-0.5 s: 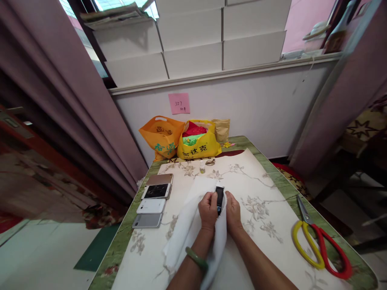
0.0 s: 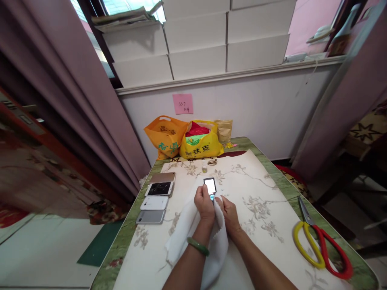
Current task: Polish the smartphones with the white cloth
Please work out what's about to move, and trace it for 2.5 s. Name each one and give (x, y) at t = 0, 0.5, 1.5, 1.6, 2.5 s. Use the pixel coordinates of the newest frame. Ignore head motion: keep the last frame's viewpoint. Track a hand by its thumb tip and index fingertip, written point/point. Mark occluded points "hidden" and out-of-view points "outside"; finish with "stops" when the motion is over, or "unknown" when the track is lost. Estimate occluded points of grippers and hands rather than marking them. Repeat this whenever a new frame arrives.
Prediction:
small black phone: (211, 190) (211, 192) (217, 203) (217, 200) (211, 190)
left hand: (205, 186)/(208, 195) (207, 189)/(208, 197) (217, 200)/(213, 210) (216, 198)/(214, 208) (204, 187)/(208, 189)
right hand: (217, 199)/(219, 208) (224, 196)/(222, 202) (227, 195)/(226, 202) (227, 195)/(225, 202) (215, 203)/(218, 210)

